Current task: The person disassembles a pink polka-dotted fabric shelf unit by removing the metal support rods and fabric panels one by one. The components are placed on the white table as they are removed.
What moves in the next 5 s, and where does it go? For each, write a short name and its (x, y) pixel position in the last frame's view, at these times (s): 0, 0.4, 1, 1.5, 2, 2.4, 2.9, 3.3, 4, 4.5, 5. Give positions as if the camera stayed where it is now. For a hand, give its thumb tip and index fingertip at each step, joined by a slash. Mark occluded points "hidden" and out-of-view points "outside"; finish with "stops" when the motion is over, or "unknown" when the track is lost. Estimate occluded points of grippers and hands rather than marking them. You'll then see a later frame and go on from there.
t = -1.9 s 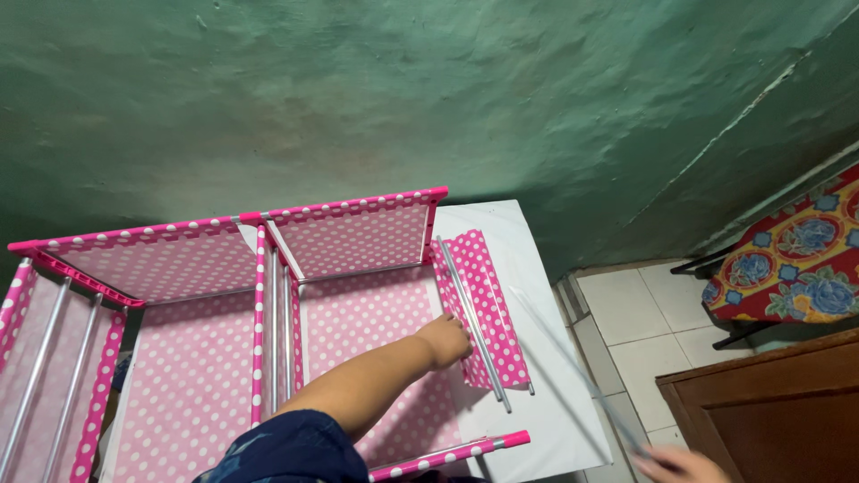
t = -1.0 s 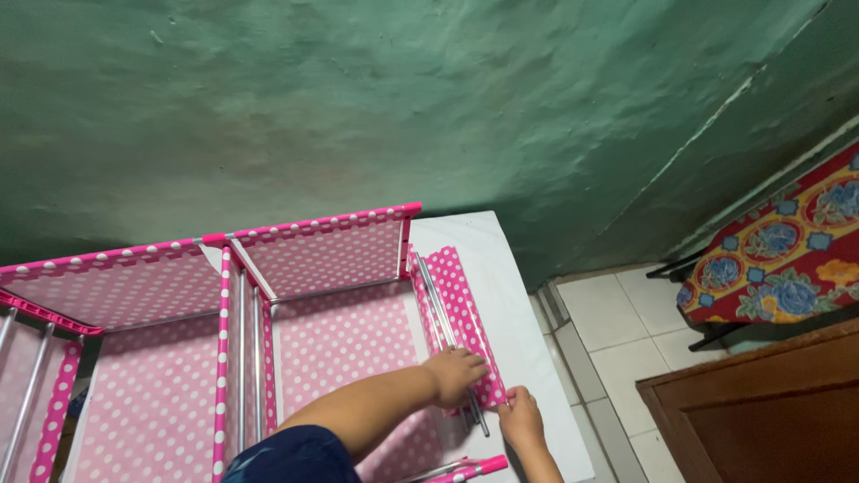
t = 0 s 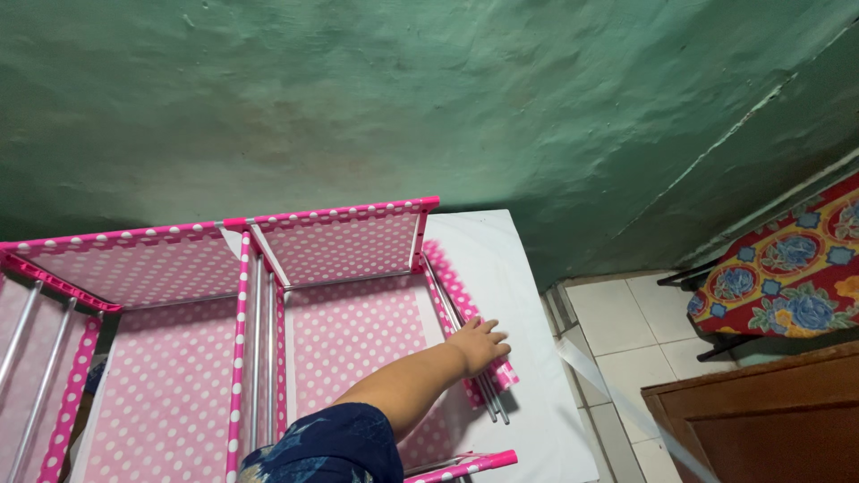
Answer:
pink polka-dot shelf unit: (255, 362) (255, 362) (267, 370) (267, 363) (264, 370) (264, 372) (276, 364) (283, 359) (264, 365) stops
silver metal rod: (634, 413) (512, 279) (464, 303) (473, 304) (473, 304) (473, 304) (473, 304) (473, 304) (473, 304) hidden hidden
small pink polka-dot fabric panel: (467, 319) (466, 318) (495, 312) (493, 298) (488, 299) (482, 315) stops
left hand: (493, 360)/(506, 352) (463, 353)/(484, 331) outside/(316, 422) outside/(281, 472) outside/(274, 465) outside outside/(286, 466) outside/(285, 470) outside/(249, 478) outside (282, 422)/(278, 394)
right hand: (607, 463)/(603, 466) (533, 370)/(521, 368) (489, 362)/(502, 352) (501, 343)/(511, 336) (520, 329)/(528, 316) (438, 466)/(429, 415) (327, 473)/(348, 459) (334, 472)/(354, 457) (471, 439)/(468, 416) (481, 362)/(472, 348) (459, 231)/(470, 200)

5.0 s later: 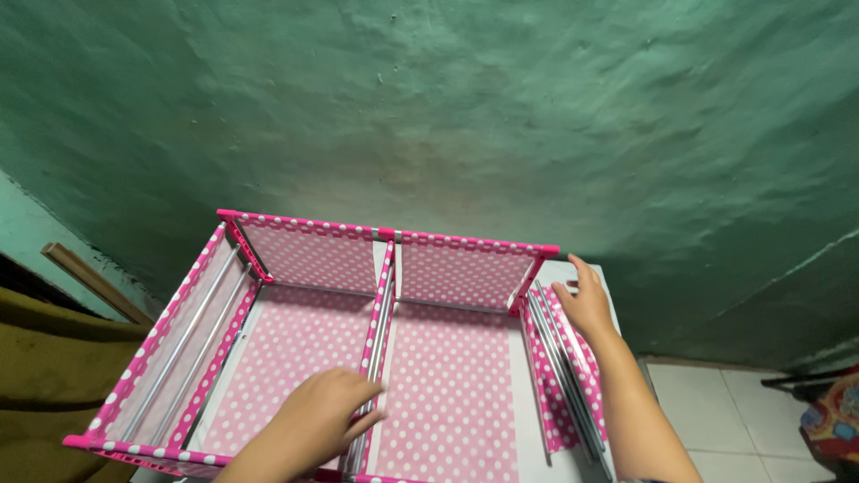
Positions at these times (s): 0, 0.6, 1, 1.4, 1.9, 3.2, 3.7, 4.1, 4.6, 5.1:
pink polka-dot shelf unit: (373, 362) (372, 355) (389, 331) (392, 303) (349, 341) (347, 360) (342, 359) (340, 357) (349, 341) (350, 338)
pink plastic end bracket: (529, 282) (542, 280) (608, 234) (635, 275) (603, 344) (609, 355) (609, 355) (602, 340) (597, 301) (604, 295)
long pink polka-dot fabric panel: (446, 389) (446, 389) (473, 330) (503, 286) (479, 321) (482, 338) (466, 352) (446, 367) stops
left hand: (377, 421)/(378, 394) (430, 255)/(434, 227) (427, 216)/(450, 201) (426, 299)/(445, 273) (548, 452)/(568, 418) (339, 406)/(335, 363) (327, 395)/(333, 367) (345, 401)/(364, 366) (354, 398)/(368, 376) (358, 397)/(367, 378)
right hand: (556, 286)/(572, 258) (556, 261)/(560, 251) (607, 238)/(613, 227) (648, 338)/(670, 329) (647, 414)/(628, 386) (430, 426)/(443, 386) (397, 420)/(392, 388) (643, 379)/(633, 400) (615, 343)/(614, 374) (625, 344)/(617, 373)

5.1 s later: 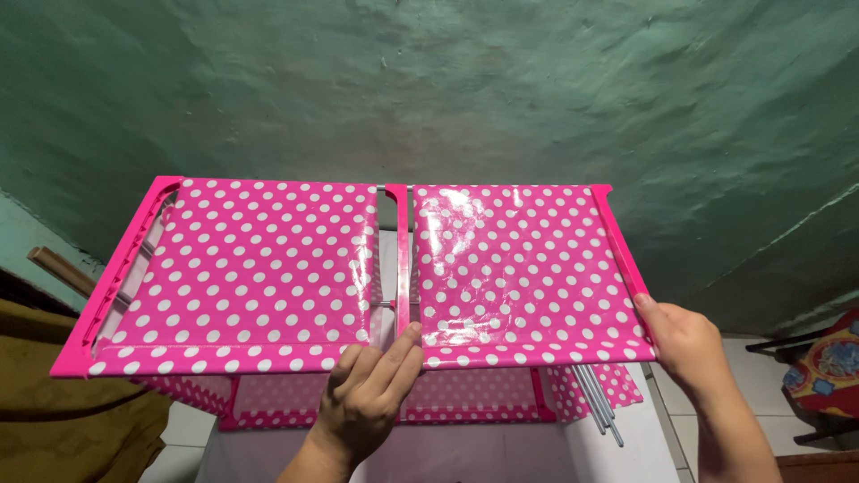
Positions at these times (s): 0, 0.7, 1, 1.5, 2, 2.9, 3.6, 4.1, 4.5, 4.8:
pink polka-dot shelf unit: (396, 309) (401, 311) (404, 315) (406, 314) (401, 322) (393, 320) (393, 320) (389, 318) (389, 318) (387, 329)
pink plastic end bracket: (623, 255) (643, 253) (641, 278) (640, 293) (640, 319) (636, 252) (681, 272) (637, 426) (585, 426) (590, 431)
left hand: (408, 364)/(413, 346) (395, 372)/(409, 342) (396, 376)/(414, 347) (431, 377)/(430, 314) (429, 218)/(426, 192) (424, 216)/(426, 195) (419, 214)/(419, 189) (457, 242)/(443, 202) (417, 250)/(406, 210) (419, 223)/(408, 188)
right hand: (644, 300)/(638, 329) (679, 294)/(678, 315) (664, 310)/(652, 338) (630, 218)/(628, 223) (617, 218)/(598, 233) (625, 218)/(606, 229) (736, 202)/(708, 222) (603, 345)/(609, 326) (572, 346)/(574, 329) (641, 281)/(631, 264)

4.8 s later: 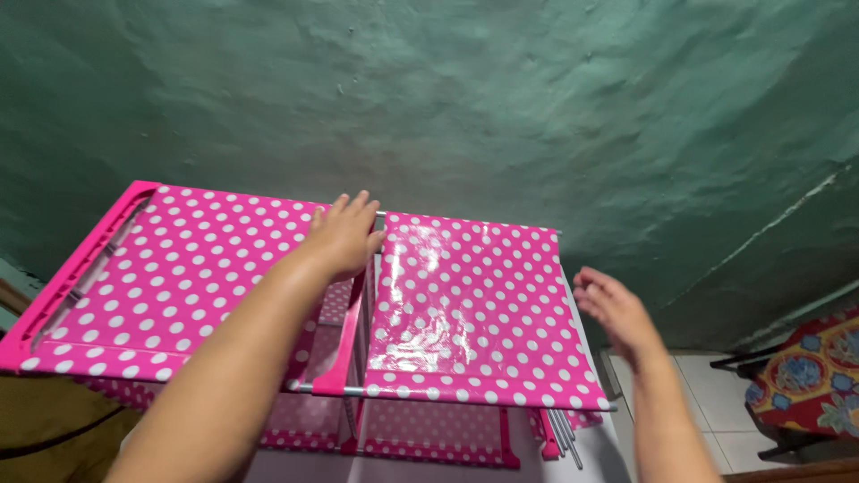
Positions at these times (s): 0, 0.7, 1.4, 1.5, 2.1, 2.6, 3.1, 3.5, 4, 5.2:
pink polka-dot shelf unit: (349, 335) (353, 339) (358, 340) (357, 341) (352, 341) (353, 338) (349, 342) (364, 324) (360, 322) (355, 323)
long pink polka-dot fabric panel: (476, 309) (475, 308) (529, 304) (530, 304) (540, 309) (552, 308) (567, 313) (562, 308) (584, 312) (602, 310)
left hand: (382, 234)/(373, 201) (381, 228)/(375, 200) (383, 228)/(376, 200) (383, 227)/(376, 200) (377, 227)/(370, 198) (376, 230)/(369, 199) (403, 245)/(379, 199) (427, 393)/(413, 379) (413, 394)/(399, 393) (401, 404)/(388, 400)
right hand: (594, 289)/(585, 274) (542, 246)/(557, 207) (582, 399)/(545, 358) (580, 400)/(544, 357) (616, 260)/(612, 266) (617, 259)/(606, 266) (651, 271)/(652, 264) (662, 351)/(675, 375) (692, 334)/(691, 342) (704, 293)/(717, 310)

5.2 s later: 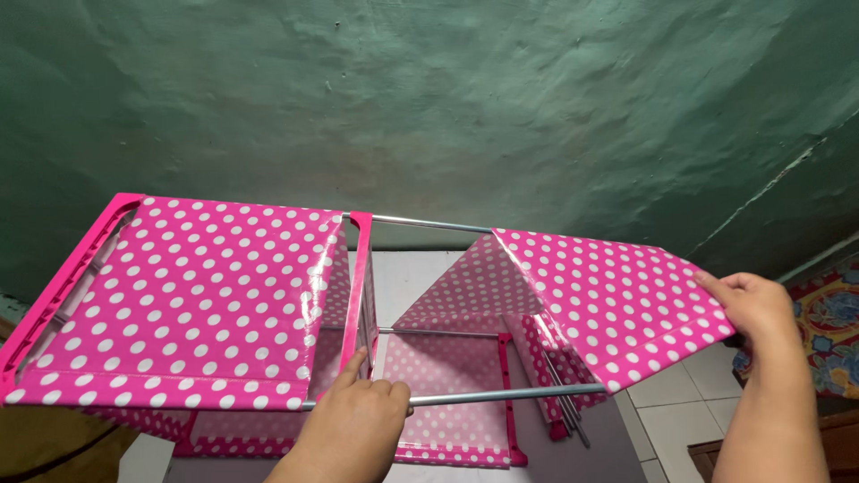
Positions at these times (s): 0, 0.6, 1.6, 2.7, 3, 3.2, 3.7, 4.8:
pink polka-dot shelf unit: (349, 335) (339, 343) (292, 352) (275, 343) (252, 339) (236, 334) (258, 334) (247, 336)
small pink polka-dot fabric panel: (561, 362) (561, 362) (561, 362) (561, 362) (561, 362) (561, 362) (561, 362) (536, 347)
long pink polka-dot fabric panel: (597, 302) (520, 287) (420, 347) stops
silver metal rod: (490, 396) (490, 396) (492, 413) (496, 370) (545, 349) (558, 310) (552, 379) (530, 397)
left hand: (401, 417)/(388, 414) (406, 424)/(392, 422) (334, 405)/(349, 359) (340, 404)/(347, 353) (320, 396)/(324, 345) (331, 394)/(322, 337) (327, 415)/(328, 355) (323, 412)/(323, 351)
right hand: (697, 279)/(710, 295) (650, 269)/(646, 276) (416, 436)/(410, 387) (403, 396)/(427, 414) (475, 359)/(484, 344) (554, 307)/(559, 290) (545, 346)/(547, 335) (537, 392)/(530, 367)

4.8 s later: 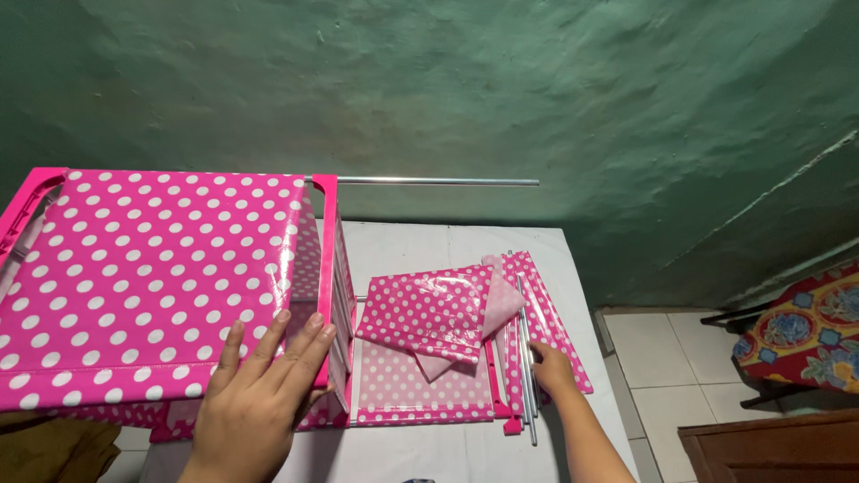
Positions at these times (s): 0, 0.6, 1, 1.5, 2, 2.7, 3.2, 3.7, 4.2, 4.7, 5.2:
pink polka-dot shelf unit: (242, 309) (227, 319) (249, 312) (251, 309) (252, 308) (220, 310) (215, 333) (215, 333) (208, 313) (204, 326) (192, 315)
small pink polka-dot fabric panel: (544, 329) (516, 343) stops
long pink polka-dot fabric panel: (429, 322) (429, 322) (429, 322) (429, 322) (429, 322) (429, 322) (429, 322) (429, 322) (429, 322) (444, 313) (474, 341)
silver metal rod: (438, 181) (438, 181) (454, 186) (466, 187) (471, 191) (585, 282) (543, 356) (535, 348) hidden hidden hidden
left hand: (321, 388)/(323, 327) (362, 373)/(329, 298) (355, 208)/(348, 165) (350, 215)/(350, 169) (350, 213)/(352, 169) (350, 210)/(350, 159) (340, 369)/(317, 283) (326, 450)/(290, 424) (343, 402)/(343, 405) (345, 413)/(344, 414) (333, 401)/(331, 411)
right hand: (535, 366)/(531, 340) (528, 269)/(531, 244) (368, 199)/(370, 173) (363, 179)/(391, 196) (366, 179)/(398, 199) (577, 246)/(578, 231) (545, 320)/(553, 304) (539, 352)/(545, 331) (518, 356)/(518, 343) (511, 307)/(511, 285) (520, 319)/(520, 327)

